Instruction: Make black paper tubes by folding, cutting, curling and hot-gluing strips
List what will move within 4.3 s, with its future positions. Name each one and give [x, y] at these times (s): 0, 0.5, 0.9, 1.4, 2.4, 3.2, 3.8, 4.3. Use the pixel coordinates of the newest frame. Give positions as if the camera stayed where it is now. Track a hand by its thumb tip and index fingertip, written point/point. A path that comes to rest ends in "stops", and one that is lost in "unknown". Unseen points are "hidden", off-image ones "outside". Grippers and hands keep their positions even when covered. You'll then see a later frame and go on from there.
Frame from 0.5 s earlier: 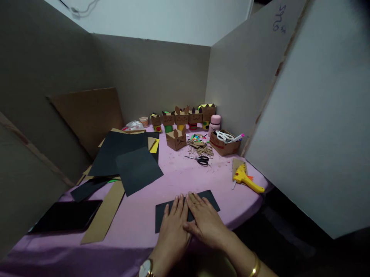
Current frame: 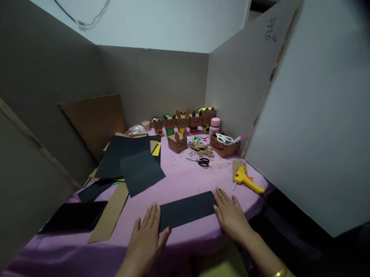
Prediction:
black paper strip: [187, 209] [188, 209] [189, 207] [189, 210] [189, 223] [196, 220] [191, 228] [190, 228]
left hand: [167, 226]/[160, 207] [171, 245]/[176, 221] [182, 225]/[181, 207] [169, 230]/[168, 210] [175, 192]/[179, 206] [188, 214]/[190, 221] [179, 202]/[183, 199] [176, 194]/[185, 194]
right hand: [217, 206]/[214, 191] [214, 231]/[211, 206] [192, 219]/[189, 200] [208, 215]/[210, 196] [196, 226]/[188, 235] [198, 211]/[191, 213] [196, 221]/[187, 227] [191, 218]/[183, 223]

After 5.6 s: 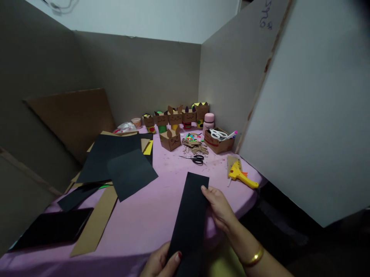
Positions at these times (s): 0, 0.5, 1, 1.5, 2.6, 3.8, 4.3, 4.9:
black paper strip: [189, 223] [187, 214] [176, 212] [187, 215] [185, 213] [184, 214] [185, 223] [181, 225]
right hand: [201, 186]/[197, 193] [210, 179]/[206, 181] [226, 174]/[224, 175] [198, 239]/[183, 234] [203, 235]/[191, 218] [187, 205]/[186, 202] [198, 214]/[188, 213] [198, 210]/[190, 210]

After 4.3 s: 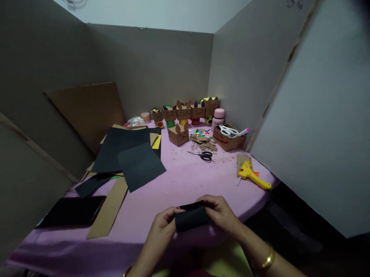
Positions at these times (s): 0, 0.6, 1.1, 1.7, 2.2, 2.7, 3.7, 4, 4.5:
left hand: [185, 218]/[187, 219] [173, 222]/[182, 215] [172, 223]/[175, 208] [187, 222]/[184, 228] [188, 222]/[188, 223] [190, 230]/[191, 228] [186, 225]/[185, 236] [184, 223]/[186, 238] [190, 232]/[189, 224]
right hand: [205, 209]/[195, 208] [205, 206]/[198, 205] [205, 208]/[215, 222] [203, 215]/[206, 233] [204, 214]/[199, 213] [202, 213]/[204, 223] [201, 224]/[198, 231] [201, 216]/[200, 223] [205, 213]/[206, 221]

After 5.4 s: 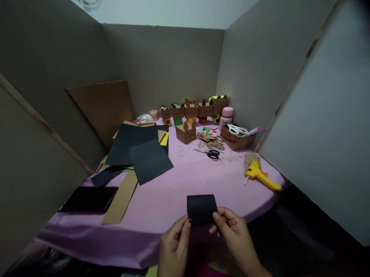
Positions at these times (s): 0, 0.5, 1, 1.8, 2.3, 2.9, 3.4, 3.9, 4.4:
black paper strip: [202, 209] [202, 210] [202, 209] [201, 210] [201, 210] [207, 207] [205, 220] [208, 238] [215, 246]
left hand: [191, 221]/[194, 210] [191, 224]/[195, 212] [193, 223]/[197, 215] [195, 218]/[194, 219] [195, 221]/[195, 221] [182, 213]/[179, 206] [200, 231]/[204, 236] [203, 230]/[205, 239] [193, 235]/[187, 252]
right hand: [212, 211]/[209, 216] [212, 213]/[207, 214] [212, 212]/[207, 213] [215, 210]/[210, 220] [215, 210]/[209, 213] [222, 226]/[210, 224] [213, 233]/[210, 239] [218, 225]/[215, 234] [235, 212]/[239, 226]

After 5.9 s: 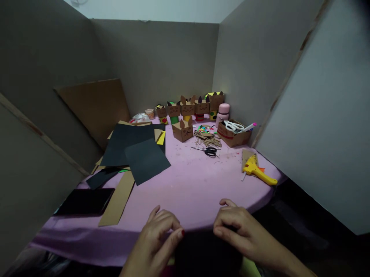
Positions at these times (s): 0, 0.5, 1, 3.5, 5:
black paper strip: [202, 250] [202, 250] [204, 243] [202, 221] [197, 216]
left hand: [184, 230]/[181, 244] [192, 234]/[185, 248] [188, 214]/[189, 220] unknown
right hand: [211, 232]/[218, 244] [211, 237]/[216, 246] [212, 223]/[219, 236] [213, 207]/[208, 202] [213, 221]/[212, 237]

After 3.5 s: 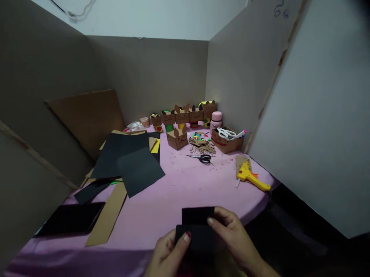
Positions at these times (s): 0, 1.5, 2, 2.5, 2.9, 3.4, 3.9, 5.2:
black paper strip: [197, 235] [191, 230] [191, 228] [189, 227] [191, 227] [190, 226] [190, 231] [191, 229]
right hand: [207, 219]/[202, 213] [207, 234]/[207, 251] [207, 229]/[208, 252] [205, 229]/[199, 232] [204, 226]/[205, 235] [202, 227]/[204, 235] [201, 232]/[202, 240] [202, 228]/[202, 237]

